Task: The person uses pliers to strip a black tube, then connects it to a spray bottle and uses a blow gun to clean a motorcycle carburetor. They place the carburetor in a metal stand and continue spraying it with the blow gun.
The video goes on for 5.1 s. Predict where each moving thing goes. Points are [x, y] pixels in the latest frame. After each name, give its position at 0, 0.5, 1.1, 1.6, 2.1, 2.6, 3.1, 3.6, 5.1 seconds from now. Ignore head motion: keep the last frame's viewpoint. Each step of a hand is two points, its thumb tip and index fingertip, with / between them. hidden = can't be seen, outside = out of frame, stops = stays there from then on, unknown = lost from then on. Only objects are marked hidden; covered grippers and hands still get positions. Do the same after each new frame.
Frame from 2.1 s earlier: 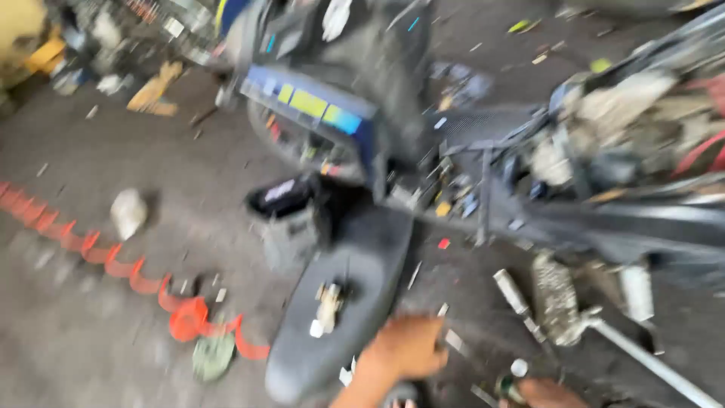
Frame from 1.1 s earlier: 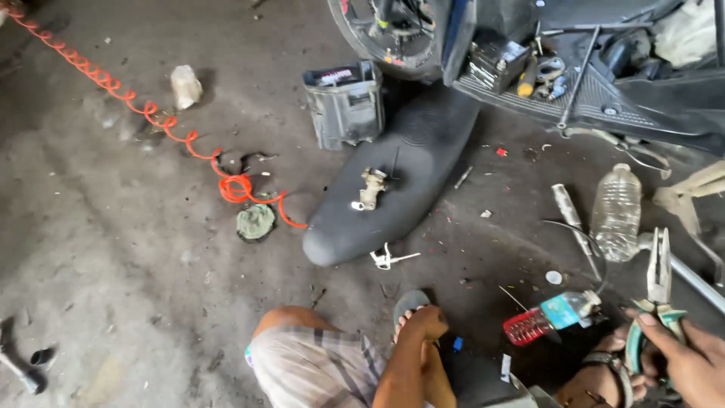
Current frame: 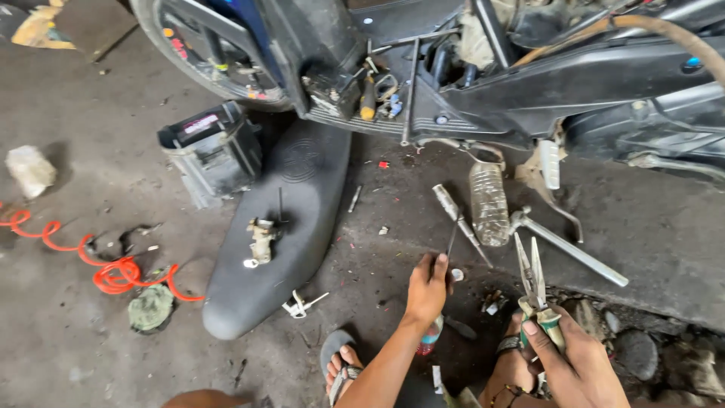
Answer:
green-handled needle-nose pliers: [537, 306] [443, 339] [446, 346] [450, 341] [450, 341] [446, 342] [448, 340] [455, 338] [459, 333]
black rubber tube: [452, 240] [395, 319] [397, 348] [404, 345] [395, 342] [414, 342] [416, 345] [421, 358] [409, 356]
small bottle of red liquid with blue label: [432, 332] hidden hidden hidden [400, 396] [392, 403] [392, 405] hidden hidden
left hand: [444, 256]/[450, 270] [388, 337]/[389, 341] [392, 367]/[399, 324] [410, 370]/[408, 325] [393, 348]/[401, 330] [384, 341]/[398, 344] [386, 341]/[390, 368] [400, 374]/[411, 358] [420, 374]/[414, 339]
right hand: [527, 322]/[517, 317] [438, 360]/[441, 367] [436, 368]/[437, 339] [445, 363]/[447, 344] [446, 363]/[446, 343] [442, 362]/[444, 335] [442, 364]/[445, 335] [445, 358]/[444, 343] [451, 356]/[450, 364]

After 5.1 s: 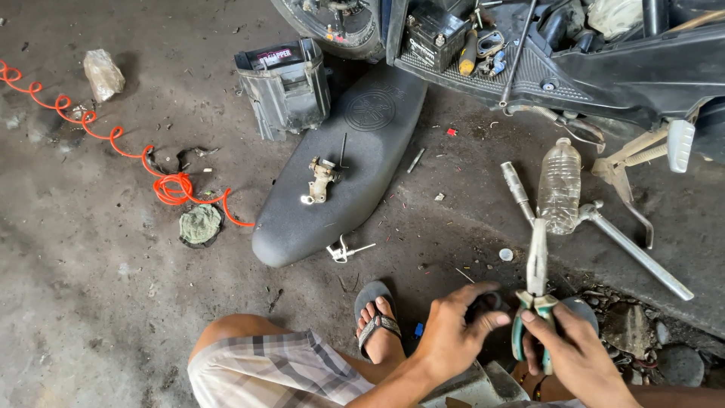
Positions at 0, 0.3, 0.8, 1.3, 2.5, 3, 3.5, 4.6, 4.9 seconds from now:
green-handled needle-nose pliers: [536, 295] [511, 307] [508, 310] [527, 306] hidden hidden hidden [524, 310] [514, 318]
black rubber tube: [489, 303] [484, 297] [473, 292] [500, 306] hidden hidden hidden [488, 297] [487, 299]
left hand: [509, 316]/[499, 287] [491, 307]/[488, 287] [489, 297]/[483, 285] [489, 306]/[488, 311] unknown
right hand: [524, 315]/[518, 322] [504, 322]/[502, 326] [502, 327]/[507, 296] [514, 327]/[513, 298] [500, 274]/[490, 246] unknown

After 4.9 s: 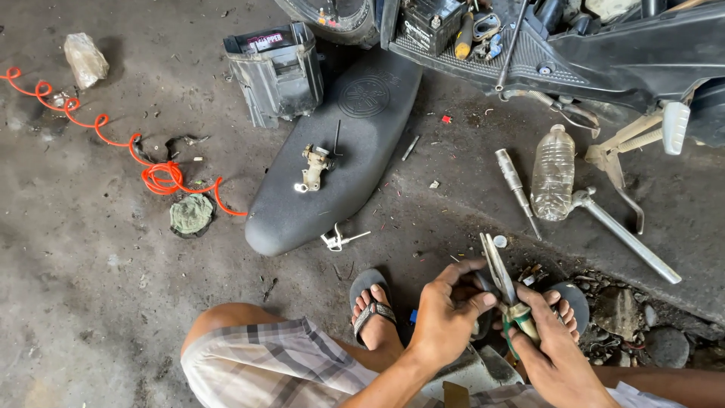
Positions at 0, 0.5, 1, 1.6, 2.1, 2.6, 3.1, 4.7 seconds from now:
green-handled needle-nose pliers: [513, 305] [520, 303] [556, 299] [552, 291] [540, 299] [529, 306] [526, 318] hidden
black rubber tube: [487, 286] [489, 293] [512, 310] [515, 316] [505, 306] [494, 296] [498, 300] [519, 88]
small bottle of red liquid with blue label: [480, 325] [475, 332] hidden hidden [440, 321] [417, 302] [421, 295] [454, 83]
left hand: [493, 298]/[486, 265] [499, 305]/[502, 281] [508, 325]/[502, 298] [517, 321]/[521, 311] [505, 309]/[510, 291] [497, 307]/[495, 292] [499, 307]/[495, 300] [520, 95]/[537, 84]
right hand: [513, 328]/[506, 288] [518, 323]/[514, 282] [527, 311]/[528, 291] [531, 305]/[527, 307] [500, 269]/[493, 266] [518, 325]/[528, 289] [528, 342]/[519, 289] [573, 318]/[583, 324]

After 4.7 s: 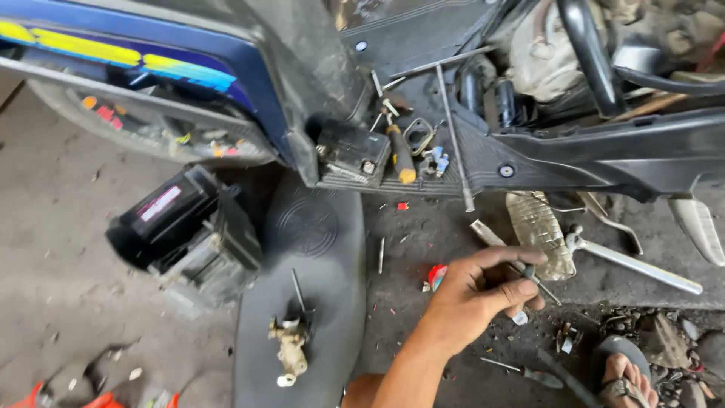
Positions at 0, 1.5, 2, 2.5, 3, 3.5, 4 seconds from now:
green-handled needle-nose pliers: hidden [549, 396] [532, 391] [522, 379] [514, 365] [500, 347] [509, 362]
black rubber tube: [526, 272] outside outside outside outside [497, 373] [504, 377]
small bottle of red liquid with blue label: [437, 278] outside outside outside outside [509, 407] outside
left hand: [536, 288]/[544, 260] outside outside outside outside [488, 371]/[474, 388] [498, 383]/[473, 393]
right hand: [632, 382]/[640, 377] outside/[512, 371] [553, 406]/[510, 376] [554, 398]/[502, 361] [544, 389]/[504, 353] [507, 382]/[490, 332] [508, 382]/[498, 373]

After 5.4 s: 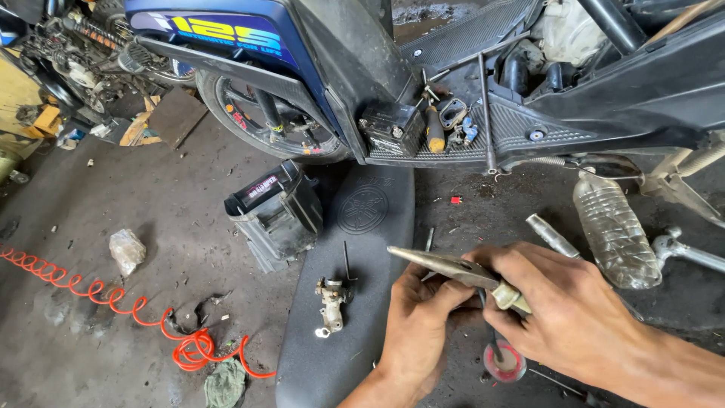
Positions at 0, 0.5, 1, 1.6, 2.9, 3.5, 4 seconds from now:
green-handled needle-nose pliers: [494, 288] [530, 237] [537, 223] [529, 249] [511, 271] [522, 261] [510, 268]
black rubber tube: [485, 306] [465, 293] [481, 283] [477, 285] stops
small bottle of red liquid with blue label: [504, 360] [484, 331] [470, 353] [452, 330] [423, 307] [461, 358] hidden
left hand: [476, 280]/[469, 268] [462, 292]/[468, 265] [479, 298]/[475, 282] [466, 291]/[469, 280] [464, 287]/[466, 285] [465, 294]/[467, 296] [464, 295]/[464, 293]
right hand: [492, 301]/[475, 261] [516, 261]/[524, 245] [502, 269]/[501, 228] [503, 286]/[501, 245] [500, 311]/[487, 264] [502, 296]/[494, 255] [498, 300]/[487, 263]

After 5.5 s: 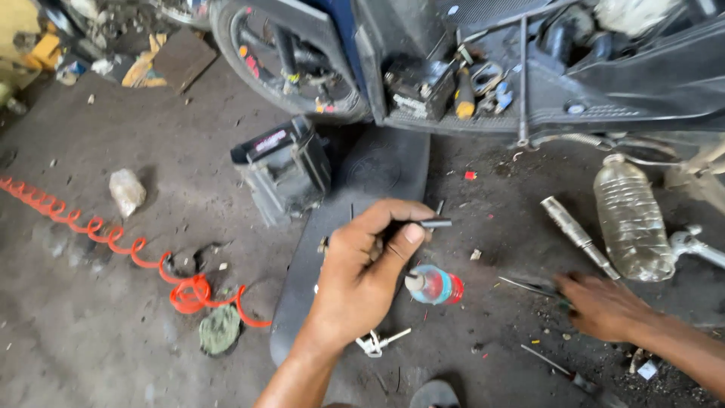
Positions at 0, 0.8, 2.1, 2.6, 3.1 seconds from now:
green-handled needle-nose pliers: [553, 295] [439, 351] hidden hidden hidden
black rubber tube: [421, 224] outside [262, 342] [267, 358] [231, 386]
small bottle of red liquid with blue label: [434, 286] [293, 389] outside hidden hidden
white metal air blow gun: [374, 343] [279, 351] [256, 396] [277, 394] [296, 392]
orange coiled air hose: [190, 294] [190, 294] [190, 294] [190, 294] [166, 322]
left hand: [418, 228]/[431, 219] outside [260, 338]/[269, 340] [266, 356]/[271, 356] [232, 388]/[241, 395]
right hand: [579, 318]/[551, 280] [384, 337]/[384, 341] [351, 396]/[355, 389] unknown

